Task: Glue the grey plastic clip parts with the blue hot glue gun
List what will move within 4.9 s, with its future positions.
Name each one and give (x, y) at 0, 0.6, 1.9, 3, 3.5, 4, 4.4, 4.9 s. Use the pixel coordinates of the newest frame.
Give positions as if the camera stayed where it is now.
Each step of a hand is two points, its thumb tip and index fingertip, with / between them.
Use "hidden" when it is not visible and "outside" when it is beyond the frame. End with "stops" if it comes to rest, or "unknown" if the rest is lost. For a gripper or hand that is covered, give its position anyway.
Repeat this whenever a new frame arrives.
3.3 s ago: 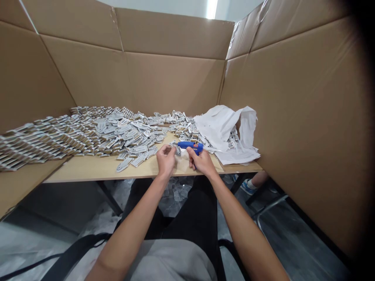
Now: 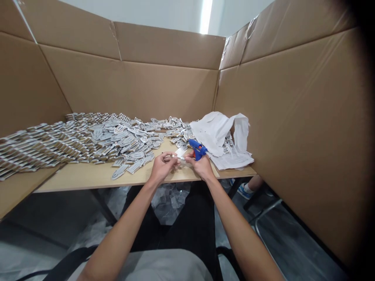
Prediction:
blue hot glue gun: (197, 148) (196, 148) (188, 150) (189, 150) (184, 155) (184, 154) (183, 155) (176, 159)
stack of grey clip parts: (173, 158) (173, 159) (170, 158) (167, 156) (165, 154) stops
left hand: (181, 157)/(177, 156) (178, 155)/(174, 156) (182, 159)/(175, 157) (172, 152)/(166, 152) (174, 158)/(163, 150) stops
right hand: (185, 157)/(190, 157) (183, 155)/(188, 155) (182, 157)/(185, 157) (181, 154)/(181, 155) (181, 159)/(184, 166) (179, 159)/(181, 164) (178, 159)/(178, 160) (173, 165)/(177, 165)

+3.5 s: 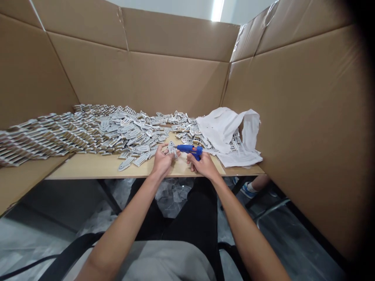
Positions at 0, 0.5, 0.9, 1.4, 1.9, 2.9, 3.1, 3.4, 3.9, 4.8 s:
blue hot glue gun: (190, 150) (190, 149) (189, 150) (182, 154) (192, 147) (194, 149) (192, 150) (192, 150) (192, 150) (189, 153)
left hand: (179, 152)/(169, 144) (180, 153)/(171, 144) (179, 154)/(172, 145) (179, 152)/(171, 145) (178, 150)/(175, 147) (176, 148)/(175, 148) (177, 150)/(177, 148) stops
right hand: (187, 154)/(189, 161) (185, 153)/(186, 159) (184, 154)/(183, 155) (178, 160)/(182, 159) (187, 151)/(189, 159) (190, 152)/(191, 162) (189, 154)/(191, 164) (188, 154)/(191, 163) (188, 154)/(192, 163) (185, 156)/(186, 159)

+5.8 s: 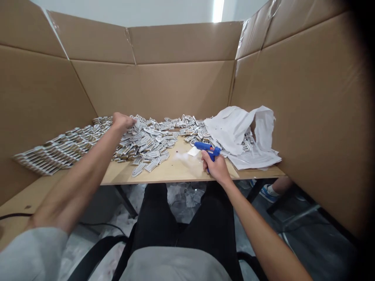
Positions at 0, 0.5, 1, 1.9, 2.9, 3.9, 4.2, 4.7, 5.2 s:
blue hot glue gun: (208, 148) (215, 147) (213, 146) (209, 148) (213, 145) (212, 145) (206, 148) (206, 148) (210, 146)
stack of grey clip parts: hidden hidden hidden (186, 144) (197, 156) (194, 156) (194, 157) (193, 156) (191, 155)
right hand: (203, 151)/(203, 161) (207, 148)/(208, 155) (205, 151)/(208, 154) (204, 157)/(205, 157) (204, 151)/(205, 152) (204, 149)/(205, 150) (200, 151)/(202, 150) (200, 151)/(203, 149) (201, 149)/(203, 154)

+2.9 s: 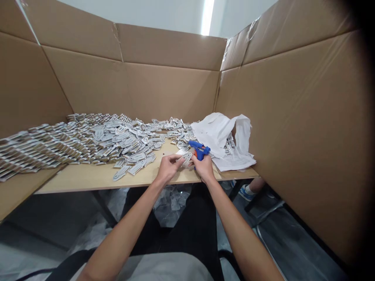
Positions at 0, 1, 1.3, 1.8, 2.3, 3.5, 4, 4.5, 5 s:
blue hot glue gun: (199, 148) (198, 148) (192, 151) (193, 151) (196, 149) (185, 154) stops
stack of grey clip parts: (183, 158) (180, 158) (181, 159) (180, 159) (178, 157) (170, 155) stops
left hand: (188, 159)/(185, 158) (184, 157)/(180, 157) (187, 167)/(185, 158) (188, 164)/(184, 156) (182, 155)/(178, 155) (179, 157)/(173, 153) stops
right hand: (190, 153)/(192, 154) (190, 152)/(191, 153) (187, 154)/(189, 153) (187, 154)/(189, 152) (188, 152)/(189, 157) (182, 158)/(183, 164) (182, 158)/(182, 164) (181, 158)/(181, 161) (182, 158)/(184, 159)

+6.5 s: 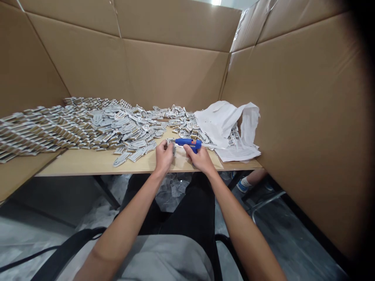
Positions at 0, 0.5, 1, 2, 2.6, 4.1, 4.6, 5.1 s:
blue hot glue gun: (189, 143) (188, 143) (188, 143) (201, 138) (208, 138) (203, 140) (202, 141) (206, 141)
stack of grey clip parts: (171, 144) (170, 144) (171, 145) (173, 146) (117, 106) hidden hidden hidden
left hand: (173, 143)/(171, 149) (173, 143)/(171, 150) (173, 144)/(172, 150) (175, 144)/(174, 149) (124, 107)/(118, 104) (155, 121)/(155, 120) (129, 101)/(120, 95) (183, 139)/(185, 136)
right hand: (185, 145)/(187, 154) (185, 146)/(185, 153) (184, 146)/(184, 150) (197, 139)/(194, 147) (204, 135)/(199, 145) (194, 145)/(198, 147) stops

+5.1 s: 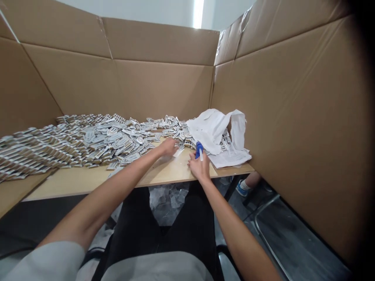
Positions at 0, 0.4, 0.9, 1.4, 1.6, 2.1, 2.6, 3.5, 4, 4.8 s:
blue hot glue gun: (199, 149) (198, 149) (198, 149) (199, 147) (199, 147) (189, 149) (183, 152) (197, 147) (194, 147) (191, 149)
stack of grey clip parts: hidden hidden (175, 143) (174, 147) (177, 156) (173, 154) (162, 153) (175, 157) (175, 156) (173, 155)
left hand: (177, 148)/(179, 145) (177, 144)/(175, 147) (178, 144)/(173, 141) (175, 149)/(173, 151) (179, 157)/(179, 157) (175, 156)/(173, 153) (164, 153)/(160, 152) (182, 160)/(178, 156) (183, 162)/(177, 153) (181, 157)/(176, 155)
right hand: (189, 154)/(192, 153) (190, 154)/(192, 152) (190, 154)/(193, 153) (190, 150)/(193, 151) (189, 150)/(191, 151) (180, 159)/(184, 156) (178, 164)/(181, 160) (181, 154)/(188, 153) stops

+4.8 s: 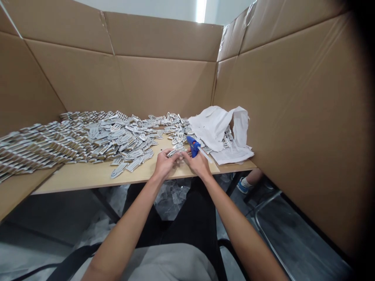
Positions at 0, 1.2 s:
blue hot glue gun: (194, 145) (186, 148)
left hand: (184, 153)/(179, 152) (177, 151)/(171, 151)
right hand: (184, 151)/(188, 151) (183, 149)/(183, 160)

